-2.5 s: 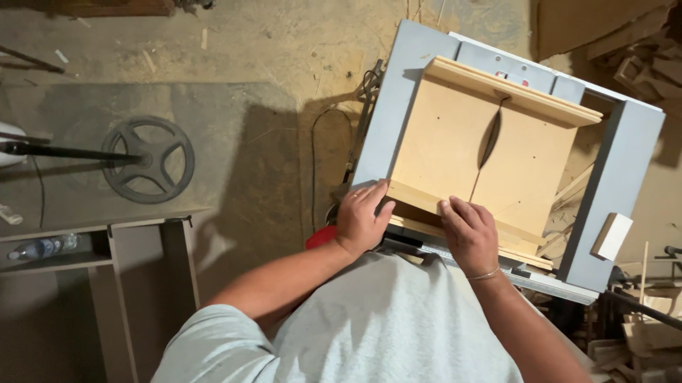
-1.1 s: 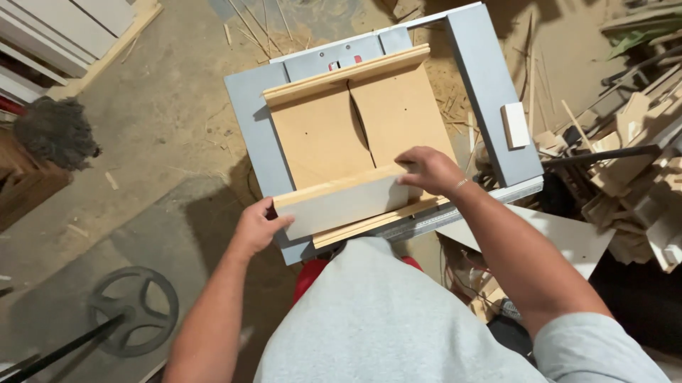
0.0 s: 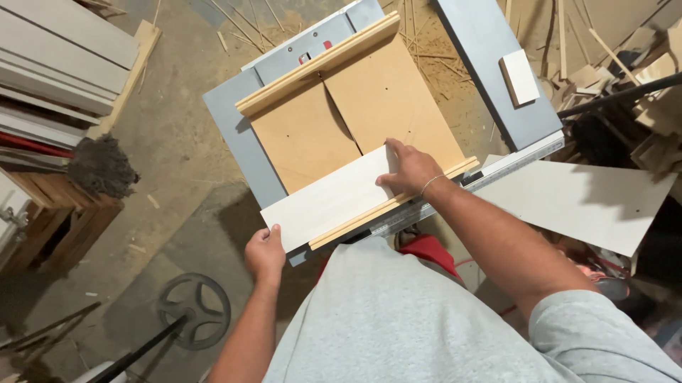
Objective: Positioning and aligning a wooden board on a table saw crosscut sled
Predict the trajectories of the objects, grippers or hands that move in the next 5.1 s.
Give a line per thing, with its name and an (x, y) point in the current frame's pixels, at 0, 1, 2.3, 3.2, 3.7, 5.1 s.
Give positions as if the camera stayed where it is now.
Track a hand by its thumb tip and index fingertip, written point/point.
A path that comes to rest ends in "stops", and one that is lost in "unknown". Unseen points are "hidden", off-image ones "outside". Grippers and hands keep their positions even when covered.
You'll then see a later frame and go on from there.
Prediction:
left hand: (277, 227)/(272, 231) (272, 235)/(270, 238) (276, 247)/(276, 249) (272, 226)/(268, 227) (277, 228)/(257, 205) (348, 223)/(343, 200)
right hand: (378, 183)/(389, 142) (377, 189)/(389, 158) (378, 189)/(382, 182) (379, 190)/(384, 184) (379, 190)/(385, 183) (330, 188)/(325, 175)

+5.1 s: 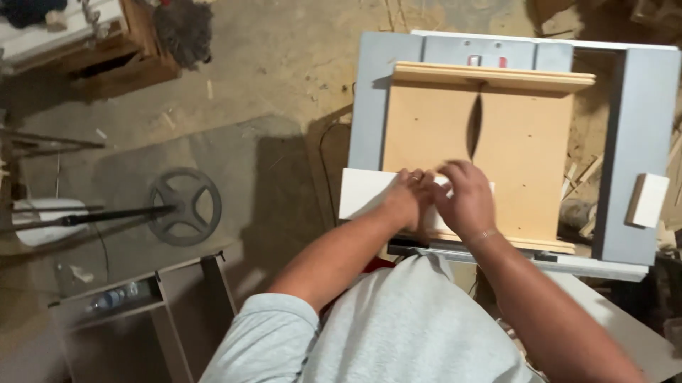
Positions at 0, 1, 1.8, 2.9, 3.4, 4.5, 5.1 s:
white wooden board: (410, 199) (414, 194) (418, 197) (423, 190) (432, 180) (423, 185) (423, 187)
wooden crosscut sled: (476, 154) (476, 154) (476, 154) (471, 141) (479, 132) (475, 137) (474, 138)
left hand: (428, 226)/(439, 203) (436, 209)/(445, 183) (436, 212)/(445, 186) (429, 239)/(452, 179) (437, 228)/(458, 167) (430, 232)/(454, 171) (431, 232)/(455, 171)
right hand: (431, 186)/(437, 172) (332, 209)/(340, 208) (333, 185)/(342, 187) (471, 240)/(484, 215) (480, 226)/(488, 209) (481, 232)/(483, 216) (481, 230)/(481, 218)

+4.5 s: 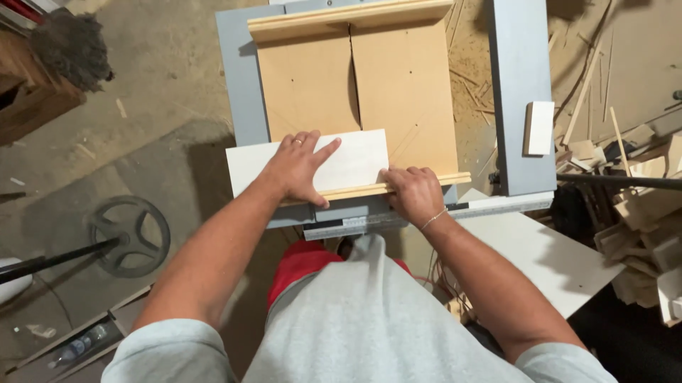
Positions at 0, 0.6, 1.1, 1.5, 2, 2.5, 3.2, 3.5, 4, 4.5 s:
right hand: (388, 195)/(385, 180) (386, 194)/(383, 182) (386, 193)/(382, 182) (386, 193)/(382, 181) (385, 193)/(383, 180) (345, 195)/(335, 176) (377, 197)/(376, 169) (372, 198)/(371, 179) (380, 194)/(384, 175) (378, 194)/(384, 175)

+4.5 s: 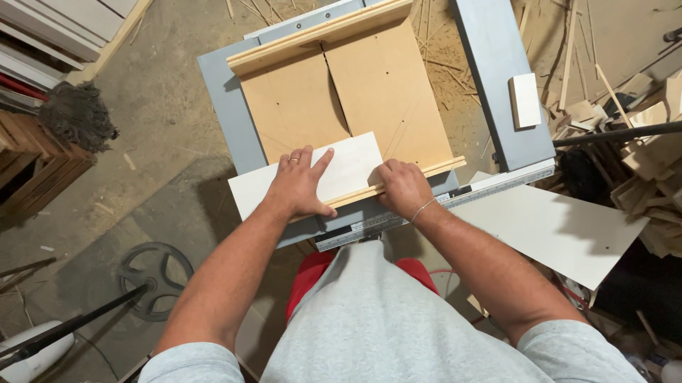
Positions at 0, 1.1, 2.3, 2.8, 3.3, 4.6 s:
white wooden board: (308, 177) (307, 179) (285, 189) (307, 191) (307, 185) (307, 182)
left hand: (336, 218)/(332, 152) (336, 219)/(331, 153) (303, 217)/(293, 181) (334, 225)/(329, 161) (323, 207)/(315, 159) (247, 200)/(238, 191)
right hand: (380, 194)/(382, 175) (375, 198)/(379, 176) (256, 205)/(248, 201) (347, 167)/(363, 152) (345, 166)/(363, 161) (340, 164)/(357, 159)

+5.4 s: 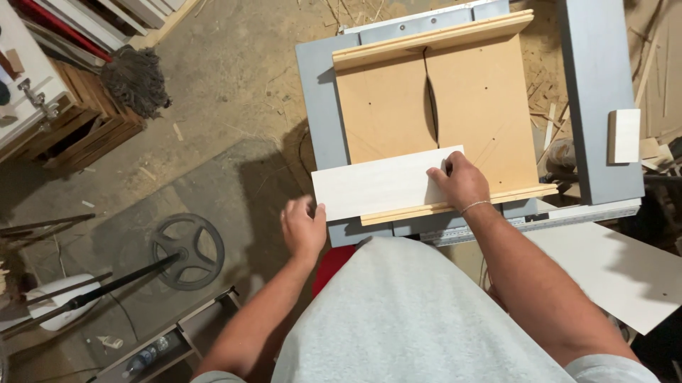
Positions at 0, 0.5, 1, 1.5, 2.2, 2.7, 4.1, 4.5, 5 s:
left hand: (321, 208)/(311, 201) (369, 177)/(358, 164) (415, 231)/(418, 162) (410, 228)/(420, 162) (399, 213)/(405, 168) (414, 194)/(420, 167) (412, 225)/(422, 161) (412, 223)/(422, 159) (413, 217)/(422, 153)
right hand: (428, 171)/(444, 168) (428, 172)/(445, 169) (429, 172)/(444, 170) (429, 173)/(443, 171) (349, 180)/(343, 173) (313, 202)/(321, 203) (471, 209)/(493, 197) (473, 205)/(494, 195) (473, 200)/(494, 189)

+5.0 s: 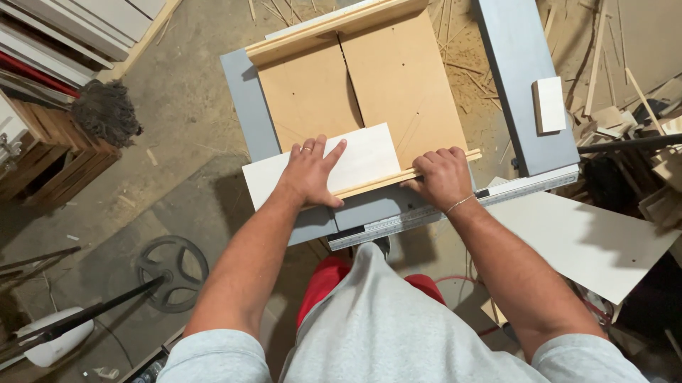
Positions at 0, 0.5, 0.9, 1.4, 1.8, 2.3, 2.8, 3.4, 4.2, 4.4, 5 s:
white wooden board: (322, 168) (320, 159) (321, 154) (323, 151) (322, 152) (321, 152) (322, 147) (316, 136) (304, 115) (303, 112) (308, 124)
wooden crosscut sled: (355, 99) (353, 91) (353, 87) (353, 86) (353, 86) (352, 86) (351, 81) (348, 70) (341, 50) (339, 46) (346, 64)
left hand: (342, 206)/(344, 142) (340, 198)/(341, 135) (338, 196)/(340, 131) (337, 194)/(339, 129) (338, 194)/(339, 130) (337, 195)/(338, 130) (338, 189)/(339, 124) (334, 178)/(335, 112) (326, 157)/(328, 92) (323, 151)/(327, 87) (331, 167)/(332, 102)
right hand: (403, 183)/(419, 169) (402, 176)/(417, 162) (398, 171)/(416, 158) (400, 168)/(413, 156) (404, 167)/(412, 157) (403, 169)/(410, 157) (404, 164)/(408, 148) (399, 153)/(406, 139) (394, 134)/(399, 121) (392, 129)/(399, 116) (398, 140)/(403, 130)

